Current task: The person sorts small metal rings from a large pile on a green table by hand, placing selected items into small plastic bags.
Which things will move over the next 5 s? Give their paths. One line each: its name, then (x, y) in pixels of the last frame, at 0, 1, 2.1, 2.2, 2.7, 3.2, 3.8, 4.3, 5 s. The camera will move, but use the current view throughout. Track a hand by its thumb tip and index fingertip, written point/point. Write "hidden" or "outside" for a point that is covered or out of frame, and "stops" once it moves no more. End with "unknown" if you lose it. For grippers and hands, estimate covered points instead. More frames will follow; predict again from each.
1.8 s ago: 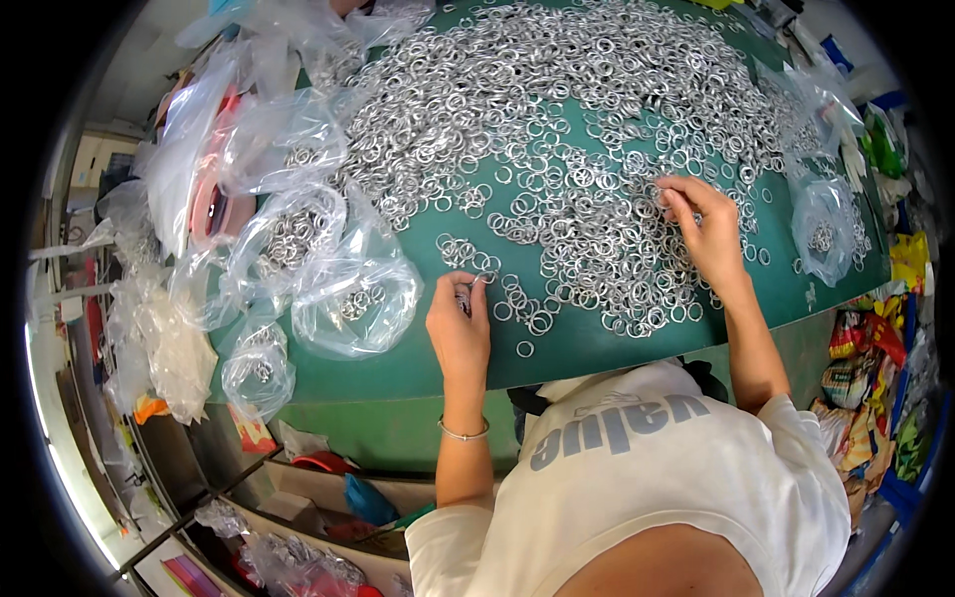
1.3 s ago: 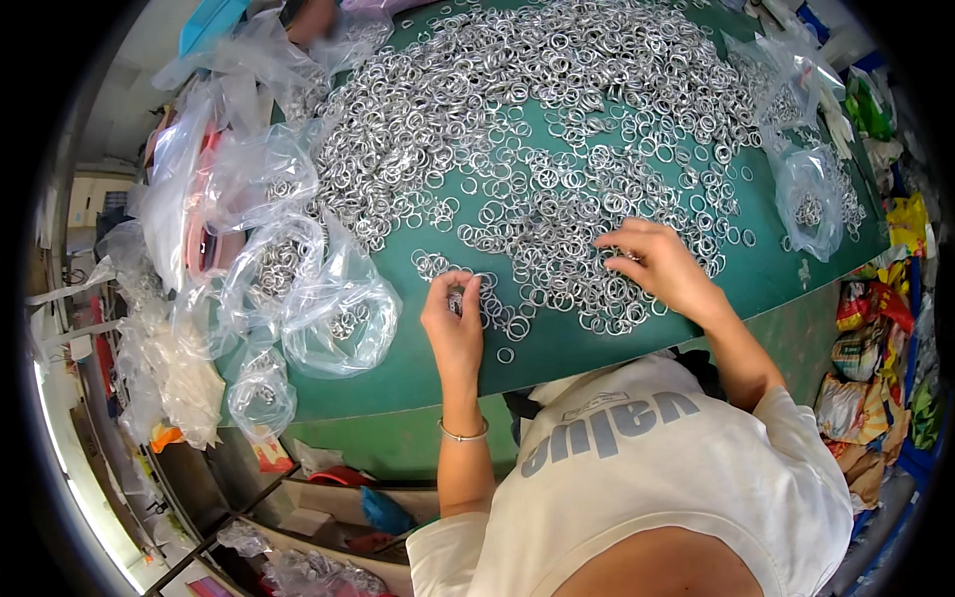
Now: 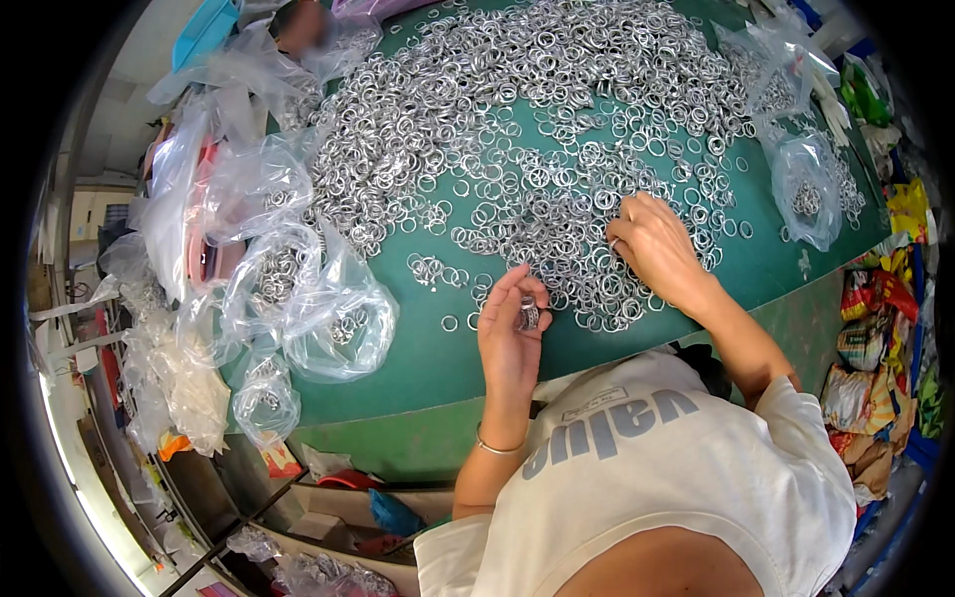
handful of silver metal rings: (527, 313) (520, 306) hidden hidden hidden hidden (534, 295) (576, 319) (571, 319)
left hand: (511, 286)/(524, 267) (550, 291)/(551, 252) (590, 267)/(587, 244) (589, 266)/(585, 245) (547, 274)/(547, 258) (569, 269)/(563, 260) (523, 272)/(539, 273) (577, 277)/(604, 270) (577, 279)/(587, 266)
right hand: (618, 238)/(620, 233) (640, 213)/(627, 220) (642, 231)/(647, 226) (648, 229)/(654, 224) (676, 196)/(684, 194) (668, 249)/(665, 234) (621, 260)/(635, 257) (651, 251)/(627, 236) (600, 229)/(604, 223)

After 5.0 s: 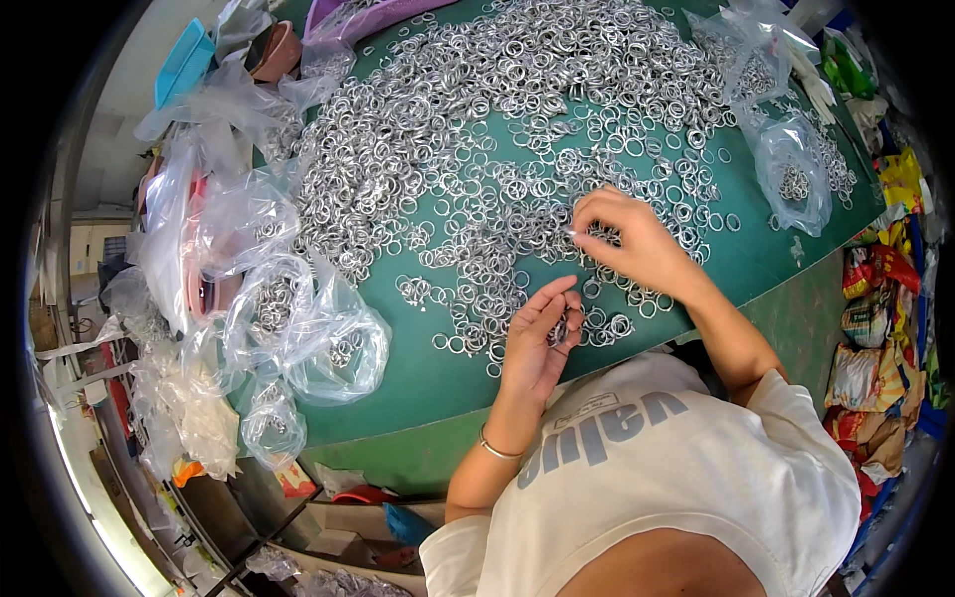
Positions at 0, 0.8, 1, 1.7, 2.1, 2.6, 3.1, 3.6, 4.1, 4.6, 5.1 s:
handful of silver metal rings: (560, 328) (567, 326) (579, 309) (580, 297) (577, 292) (570, 300) (578, 291) (575, 304) (581, 313) (575, 321) (557, 316)
left hand: (562, 289)/(572, 274) (562, 289)/(588, 282) (546, 266)/(593, 259) (568, 260)/(591, 255) (568, 257)/(589, 256) (572, 262)/(594, 261) (567, 253)/(589, 245) (566, 264)/(587, 254) (580, 285)/(591, 271) (571, 284)/(584, 293) (548, 278)/(559, 282)
right hand: (580, 237)/(584, 231) (611, 197)/(606, 196) (584, 315)/(572, 295) (593, 242)/(591, 234) (601, 212)/(604, 201) (581, 187)/(572, 182) (577, 221)/(575, 212) (572, 198)/(572, 188) (544, 192)/(527, 171) (541, 188)/(540, 182) (611, 194)/(612, 187)

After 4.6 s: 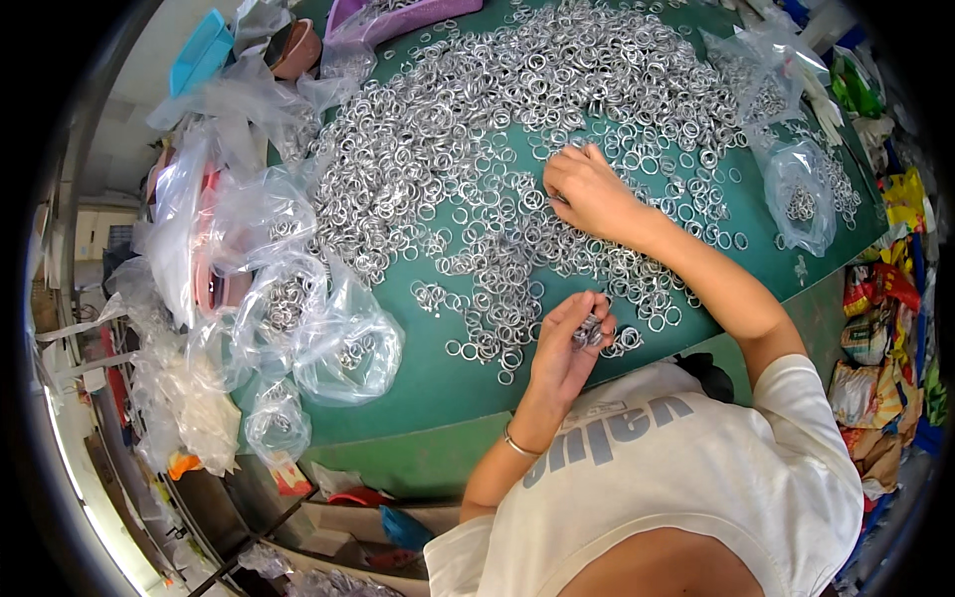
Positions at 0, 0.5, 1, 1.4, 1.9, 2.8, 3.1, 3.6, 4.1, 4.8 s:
handful of silver metal rings: (588, 331) (569, 326) (572, 324) (591, 321) (595, 323) (574, 332) (583, 329) (577, 328) (584, 324) (585, 326)
left hand: (585, 295)/(597, 304) (562, 289)/(572, 293) (566, 287)/(574, 292) (580, 283)/(593, 298) (593, 292)/(605, 278) (568, 292)/(582, 300) (578, 291)/(593, 298) (569, 291)/(586, 290) (570, 292)/(589, 282) (577, 299)/(591, 283)
right hand: (557, 200)/(557, 195) (627, 210)/(628, 203) (810, 111)/(806, 110) (807, 120)/(812, 125) (537, 200)/(549, 188) (593, 195)/(588, 193) (534, 208)/(545, 189) (563, 195)/(552, 193) (565, 209)/(559, 200) (559, 209)/(558, 201)

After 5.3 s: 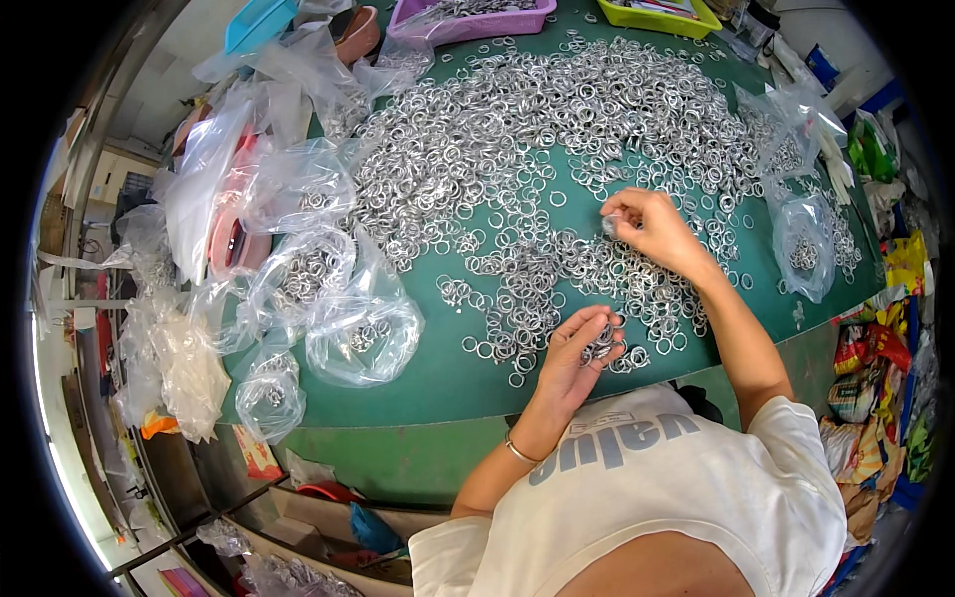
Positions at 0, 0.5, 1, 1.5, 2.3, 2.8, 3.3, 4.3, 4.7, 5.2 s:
handful of silver metal rings: (598, 343) (598, 347) (596, 350) (609, 355) (558, 363) (486, 314) (471, 312) (481, 345) (503, 349) (521, 334)
left hand: (598, 318)/(606, 310) (598, 322)/(605, 314) (600, 321)/(606, 315) (612, 328)/(620, 323) (571, 336)/(577, 328) (494, 308)/(489, 295) (478, 297)/(474, 285) (492, 331)/(488, 327) (475, 317)/(508, 309) (499, 308)/(515, 294)
right hand: (615, 226)/(609, 218) (553, 252)/(557, 245) (575, 256)/(576, 249) (560, 304)/(528, 260) (535, 276)/(538, 267) (533, 276)/(526, 264) (535, 262)/(537, 254) (490, 275)/(494, 268) (512, 347)/(509, 336) (524, 319)/(501, 306)

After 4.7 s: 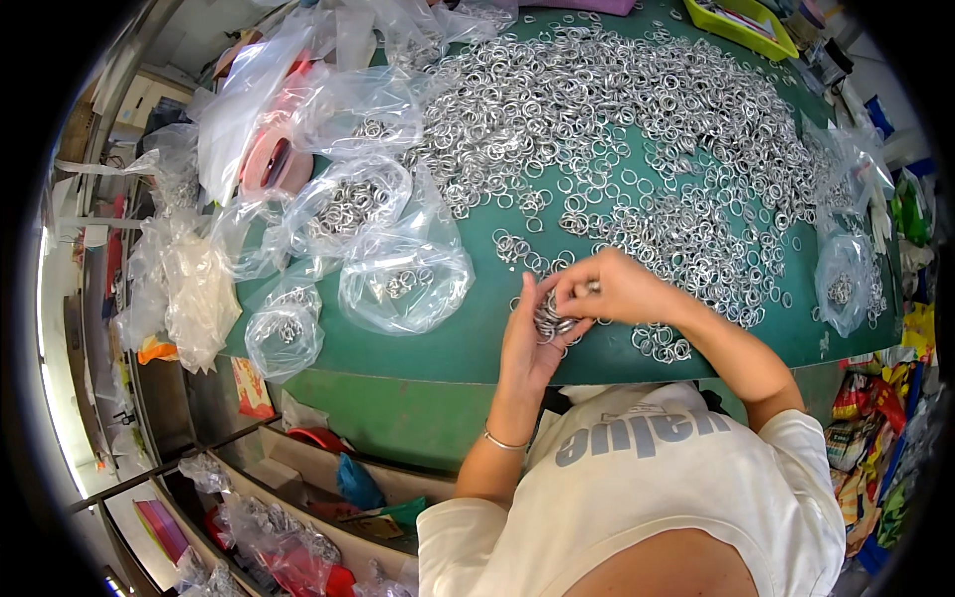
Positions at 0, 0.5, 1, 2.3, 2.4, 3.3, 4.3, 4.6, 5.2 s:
handful of silver metal rings: (551, 316) (572, 305) (576, 300) (541, 360) (547, 356) (331, 336) (331, 265) (361, 154) (382, 133)
left hand: (528, 278)/(562, 276) (554, 274)/(572, 263) (556, 274)/(567, 264) (524, 329)/(537, 315) (530, 324)/(537, 310) (303, 333)/(307, 324) (316, 244)/(331, 233) (340, 140)/(356, 134) (395, 134)/(377, 122)
right hand: (564, 315)/(561, 304) (587, 287)/(565, 270) (616, 280)/(595, 264) (578, 377)/(565, 378) (596, 378)/(582, 379) (653, 272)/(643, 274) (651, 260)/(642, 259) (647, 261)/(637, 260) (641, 269)/(631, 263)

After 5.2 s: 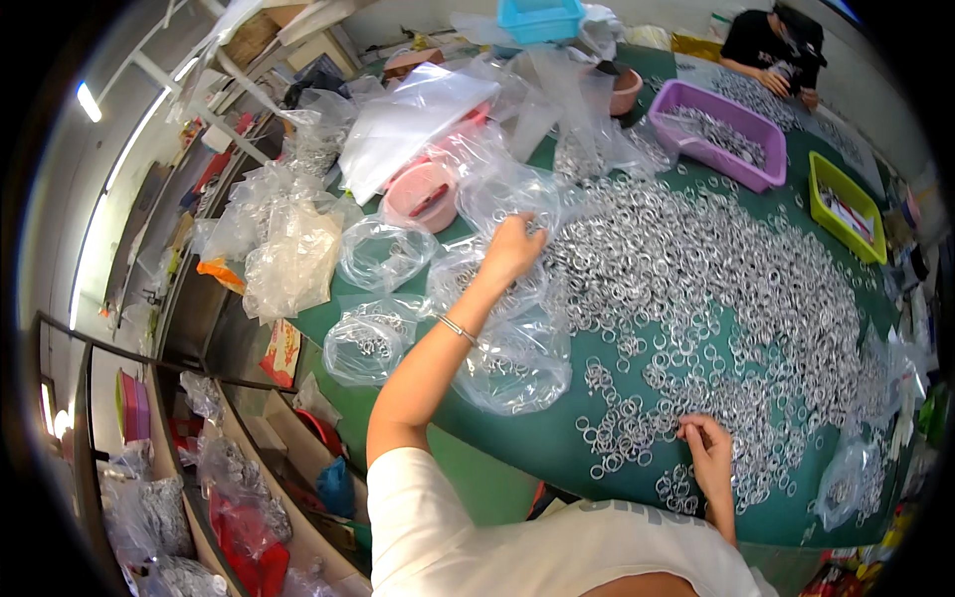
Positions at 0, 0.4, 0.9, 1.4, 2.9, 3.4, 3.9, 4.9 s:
single silver metal ring: hidden hidden hidden hidden (597, 470) (609, 464) (622, 458) (621, 458)
left hand: (543, 234)/(529, 212) (611, 338)/(616, 300) (601, 428)/(615, 409) (618, 462)/(625, 430) (611, 419)/(618, 401) (586, 485)/(602, 484) (607, 467)/(633, 451) (712, 444)/(716, 433)
right hand: (687, 428)/(682, 421) (630, 444)/(632, 409) (644, 381)/(639, 363) (663, 408)/(657, 398) (638, 436)/(644, 425) (654, 488)/(663, 471) (730, 453)/(734, 440) (753, 475)/(740, 477)

